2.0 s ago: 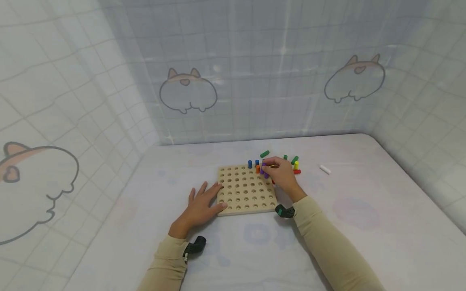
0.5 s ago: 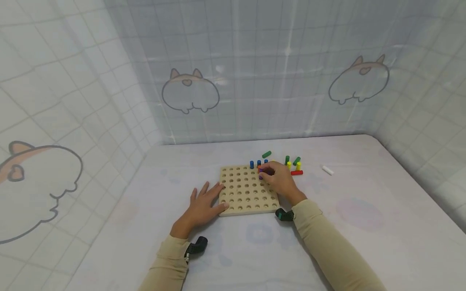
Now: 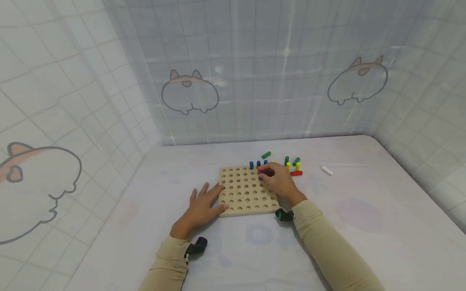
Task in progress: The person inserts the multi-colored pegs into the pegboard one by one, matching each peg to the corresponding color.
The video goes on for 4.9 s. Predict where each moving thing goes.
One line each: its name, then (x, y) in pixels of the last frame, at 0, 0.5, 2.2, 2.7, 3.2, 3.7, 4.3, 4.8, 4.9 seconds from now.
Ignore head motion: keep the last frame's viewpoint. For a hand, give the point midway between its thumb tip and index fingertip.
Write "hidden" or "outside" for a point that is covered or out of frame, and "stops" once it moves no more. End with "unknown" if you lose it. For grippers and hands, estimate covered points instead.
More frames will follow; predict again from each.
purple peg: hidden hidden (286, 189) (286, 188) (287, 185) (286, 185) (285, 185) (287, 181) (286, 177)
right hand: (253, 174) (255, 173) (283, 183) (281, 187) (281, 186) (279, 187) (277, 187) (278, 183) (279, 180)

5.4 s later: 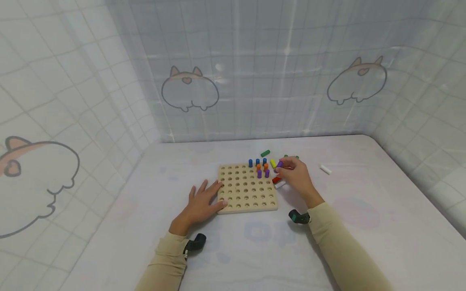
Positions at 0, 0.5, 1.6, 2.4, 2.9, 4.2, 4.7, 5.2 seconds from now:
purple peg: (280, 165) (271, 160) (257, 165) (254, 171) stops
right hand: (273, 165) (265, 159) (251, 165) (247, 171) (247, 173) (281, 161) (310, 161) (329, 160)

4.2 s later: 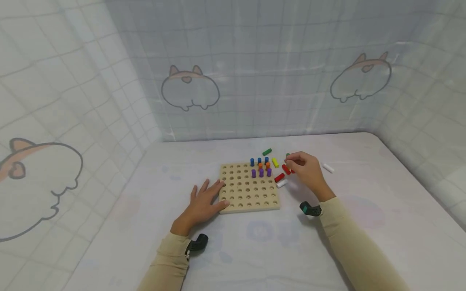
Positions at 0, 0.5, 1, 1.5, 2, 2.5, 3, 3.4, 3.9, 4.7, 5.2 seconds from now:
white peg: (328, 168) (328, 168) (328, 168) (328, 169) (327, 167) (326, 162) (313, 166) (307, 167) (302, 167) (288, 166) (280, 168)
right hand: (282, 161) (311, 160) (331, 159) (328, 164) (324, 167) (323, 161) (310, 161) (303, 162) (298, 163) (284, 163) (276, 166)

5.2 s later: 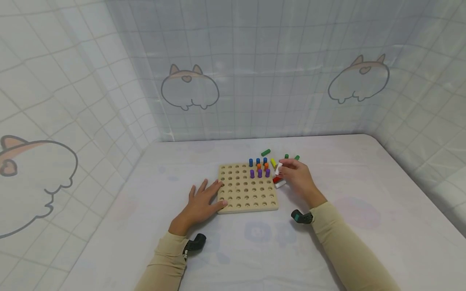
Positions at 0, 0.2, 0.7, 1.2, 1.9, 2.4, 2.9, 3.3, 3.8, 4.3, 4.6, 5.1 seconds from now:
white peg: (278, 168) (278, 168) (272, 173) (270, 176) stops
white peg: (280, 184) (280, 184) (280, 184) (280, 184) (280, 184) (280, 184) (280, 184) (280, 184) (281, 183) (281, 184) (282, 179) (285, 172)
right hand: (274, 166) (273, 166) (267, 172) (265, 175) (264, 176) (272, 174) (281, 174) (281, 178) (276, 183) (275, 185) (278, 181) (279, 173)

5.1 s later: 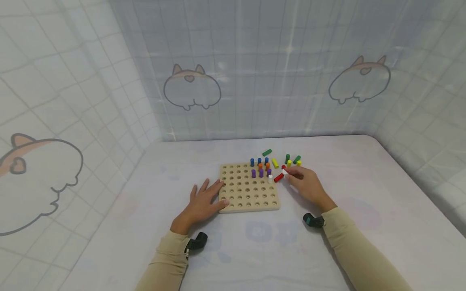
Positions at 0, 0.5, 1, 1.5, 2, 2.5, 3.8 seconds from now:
white peg: (285, 173) (283, 168) (279, 167) (276, 166) (270, 167) (264, 172) (262, 176)
right hand: (279, 174) (276, 167) (273, 164) (271, 163) (264, 165) (258, 170) (256, 176)

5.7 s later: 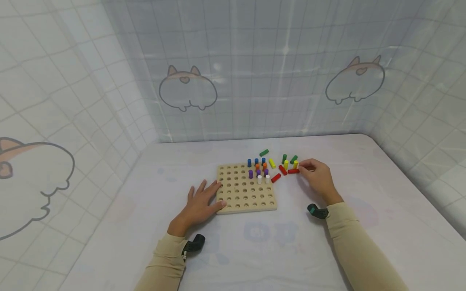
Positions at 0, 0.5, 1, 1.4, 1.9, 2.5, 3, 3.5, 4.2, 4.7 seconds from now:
red peg: (293, 171) (293, 171) (293, 171) (294, 170) (297, 169) (298, 166) (291, 168) (287, 173) (276, 177) (273, 181)
right hand: (294, 167) (292, 169) (287, 172) (287, 173) (291, 172) (291, 168) (285, 167) (278, 169) (270, 174) (267, 177)

